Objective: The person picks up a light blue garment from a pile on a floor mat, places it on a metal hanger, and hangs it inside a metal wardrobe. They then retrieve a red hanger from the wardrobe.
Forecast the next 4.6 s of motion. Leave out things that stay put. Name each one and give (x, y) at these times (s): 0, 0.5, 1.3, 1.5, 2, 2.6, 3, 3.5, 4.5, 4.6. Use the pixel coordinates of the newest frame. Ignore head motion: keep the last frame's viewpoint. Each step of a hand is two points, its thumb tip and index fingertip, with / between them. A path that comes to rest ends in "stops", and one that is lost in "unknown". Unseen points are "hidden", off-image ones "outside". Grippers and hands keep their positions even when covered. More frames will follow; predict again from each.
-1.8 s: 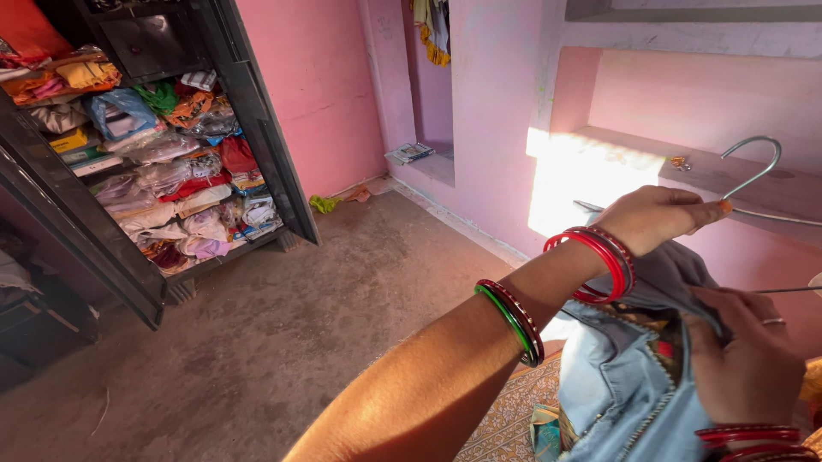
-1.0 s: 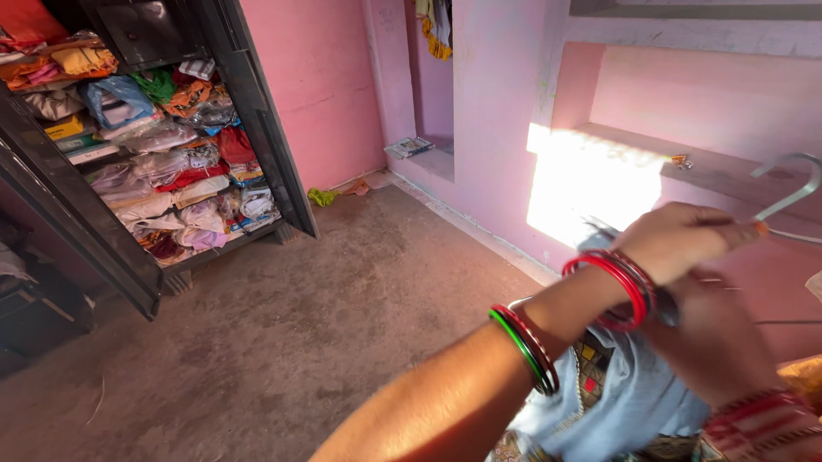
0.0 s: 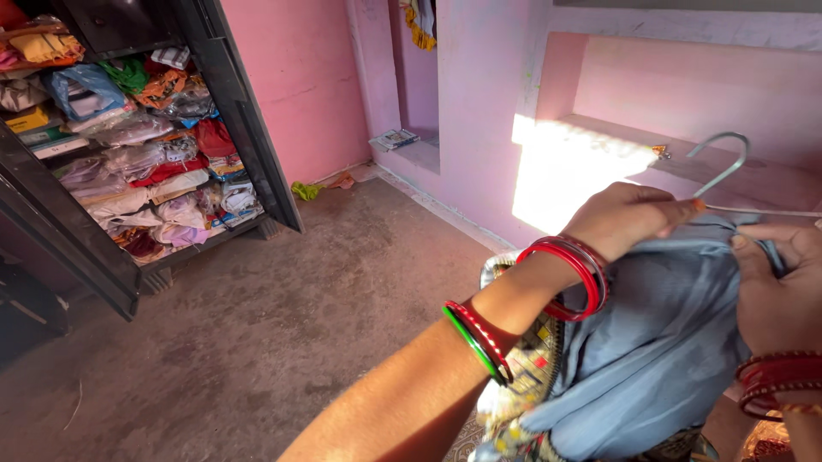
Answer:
metal wire hanger: (700, 208) (691, 182) (698, 171) (716, 181) (734, 189) (739, 188) (726, 206) (744, 212) (799, 249) (807, 249)
light blue garment with patterned border: (636, 334) (638, 350) (646, 327) (677, 323) (662, 336) (661, 364) (676, 344) (665, 394) (660, 368) (659, 369)
left hand: (703, 206)/(663, 241) (694, 176)/(654, 213) (699, 166)/(644, 206) (717, 182)/(669, 224) (740, 183)/(675, 222) (740, 182)/(677, 217) (730, 204)/(670, 238) (745, 210)/(688, 244) (809, 248)/(782, 256) (813, 254)/(777, 262)
right hand: (739, 247)/(748, 254) (695, 287)/(765, 259) (724, 255)/(734, 232) (746, 218)/(753, 196) (751, 243)/(775, 225) (602, 312)/(638, 261) (578, 317)/(579, 298) (604, 315)/(610, 288) (654, 269)/(653, 259) (641, 271)/(639, 264)

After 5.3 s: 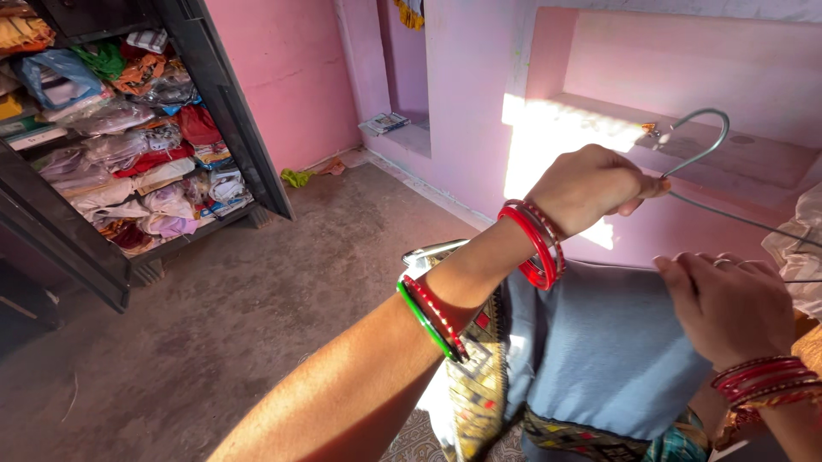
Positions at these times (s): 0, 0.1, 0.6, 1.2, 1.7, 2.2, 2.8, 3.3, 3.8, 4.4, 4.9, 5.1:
metal wire hanger: (665, 189) (663, 193) (654, 195) (692, 218) (698, 198) (717, 217) (651, 159) (660, 118) (643, 141) (648, 144) (682, 146) (705, 156)
light blue garment with patterned border: (597, 346) (597, 348) (604, 353) (626, 337) (642, 363) (624, 347) (622, 352) (607, 311) (613, 351) (595, 332) (606, 342) (609, 311)
left hand: (669, 183)/(615, 217) (666, 189)/(608, 221) (657, 189)/(608, 225) (696, 212)/(639, 249) (700, 192)/(652, 224) (712, 213)/(677, 234) (653, 156)/(604, 188) (659, 110)/(608, 149) (652, 135)/(601, 173) (660, 136)/(609, 169) (686, 142)/(652, 145) (705, 155)/(676, 154)
right hand: (662, 268)/(678, 279) (670, 263)/(680, 277) (649, 270)/(668, 262) (738, 236)/(724, 231) (637, 273)/(623, 272) (628, 286)/(630, 296) (637, 233)/(629, 235) (634, 258)/(637, 234) (623, 276)/(595, 245) (603, 274)/(613, 249) (619, 263)/(623, 242) (638, 227)/(637, 207)

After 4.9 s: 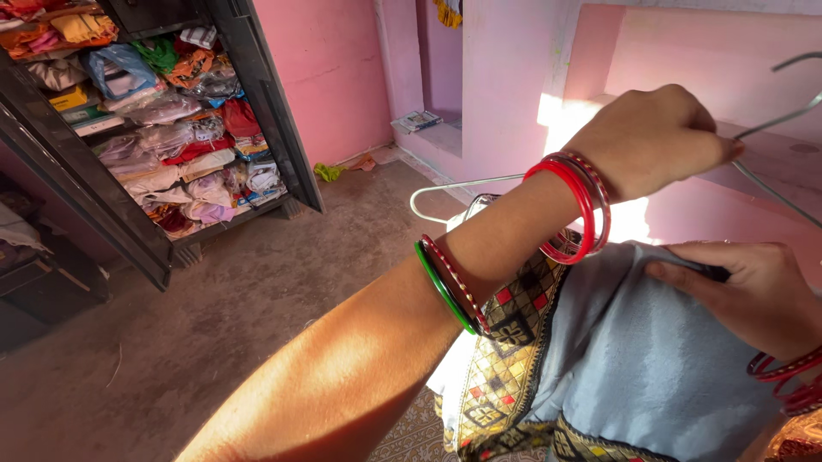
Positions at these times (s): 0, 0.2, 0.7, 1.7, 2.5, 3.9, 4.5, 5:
metal wire hanger: (733, 153) (759, 164) (733, 138) (781, 170) (710, 135) (709, 163) (672, 169) (675, 151)
light blue garment with patterned border: (636, 353) (642, 321) (654, 323) (642, 327) (612, 324) (617, 345) (593, 328) (612, 341)
left hand: (739, 148)/(700, 150) (759, 162)/(725, 161) (752, 129)/(705, 153) (783, 154)/(734, 185) (716, 121)/(657, 165) (717, 155)/(647, 192) (677, 161)/(622, 194) (677, 142)/(630, 183)
right hand: (655, 272)/(660, 251) (678, 236)/(678, 216) (659, 234)/(657, 231) (635, 204)/(629, 200) (619, 278)/(622, 235) (650, 235)/(635, 241) (660, 304)/(679, 267) (616, 305)/(644, 234)

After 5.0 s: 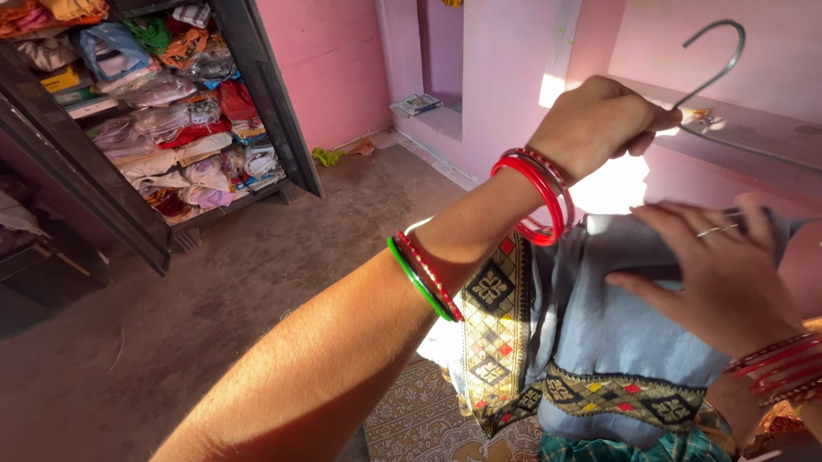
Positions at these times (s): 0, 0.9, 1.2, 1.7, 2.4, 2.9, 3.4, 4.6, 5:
metal wire hanger: (677, 121) (745, 185) (766, 185) outside (733, 183) (738, 206) (661, 221) (543, 210) (512, 170)
light blue garment with patterned border: (610, 314) (644, 359) (662, 364) (655, 349) (639, 360) (659, 379) (616, 331) (504, 325) (471, 270)
left hand: (680, 111)/(630, 154) (746, 174)/(686, 213) (765, 174)/(700, 215) (793, 224)/(791, 241) (738, 175)/(671, 215) (741, 202)/(680, 241) (662, 219)/(648, 253) (516, 227)/(501, 203) (533, 291)/(487, 266)
right hand: (615, 279)/(644, 208) (618, 305)/(627, 258) (641, 296)/(641, 278) (689, 264)/(691, 251) (645, 309)/(674, 280) (674, 279)/(717, 305) (647, 263)/(653, 249) (552, 273)/(535, 268) (522, 234)/(509, 236)

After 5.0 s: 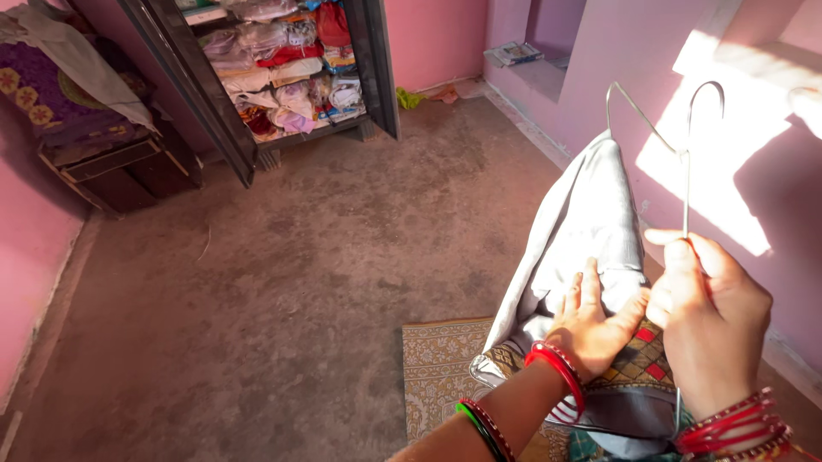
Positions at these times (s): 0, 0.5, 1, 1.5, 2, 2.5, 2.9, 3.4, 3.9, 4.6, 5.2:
metal wire hanger: (683, 159) (634, 137) (602, 162) (660, 128) (784, 151) (794, 192) (778, 221) (710, 230) (553, 152) (424, 89) (343, 52)
light blue garment with patterned border: (578, 263) (538, 243) (509, 244) (573, 247) (654, 334) (681, 349) (700, 388) (654, 358) (529, 259) (430, 166) (362, 108)
left hand: (646, 303)/(586, 258) (608, 239)/(611, 235) (544, 253)/(552, 249) (549, 226)/(546, 223) (587, 228)/(580, 224) (600, 248)/(591, 242) (624, 262)/(597, 262) (579, 262)/(563, 267) (463, 190)/(458, 196) (375, 119)/(375, 127) (309, 81)/(309, 89)
right hand: (675, 243)/(651, 240) (631, 199)/(608, 197) (569, 207)/(567, 208) (624, 186)/(633, 183) (790, 194)/outside outside outside (791, 271)/(796, 272) (619, 181)/(623, 176) (471, 98)/(475, 97) (383, 55)/(387, 55)

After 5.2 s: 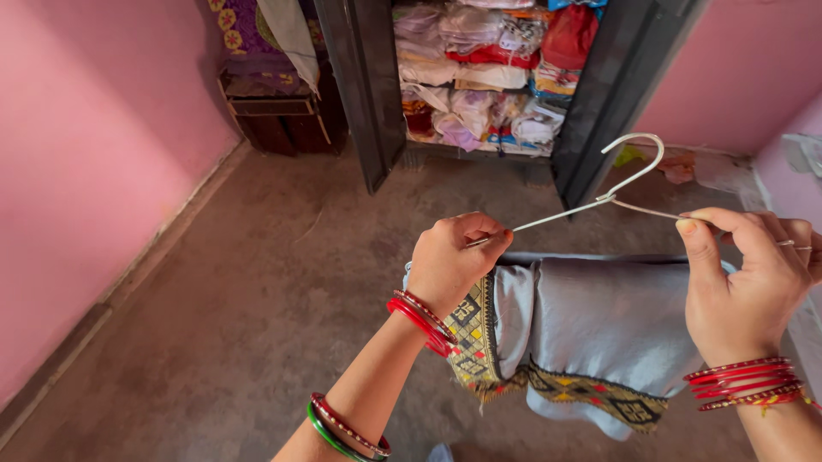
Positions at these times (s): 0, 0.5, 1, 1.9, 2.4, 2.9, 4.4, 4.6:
metal wire hanger: (606, 201) (550, 100) (528, 36) outside outside outside outside outside
light blue garment with patterned border: (578, 327) (526, 199) (528, 119) (479, 25) outside outside outside outside
left hand: (507, 236)/(500, 237) (474, 130)/(469, 136) (471, 70)/(467, 79) outside outside outside outside outside
right hand: (688, 241)/(695, 240) (608, 116)/(613, 116) (580, 46)/(582, 45) outside outside outside outside outside

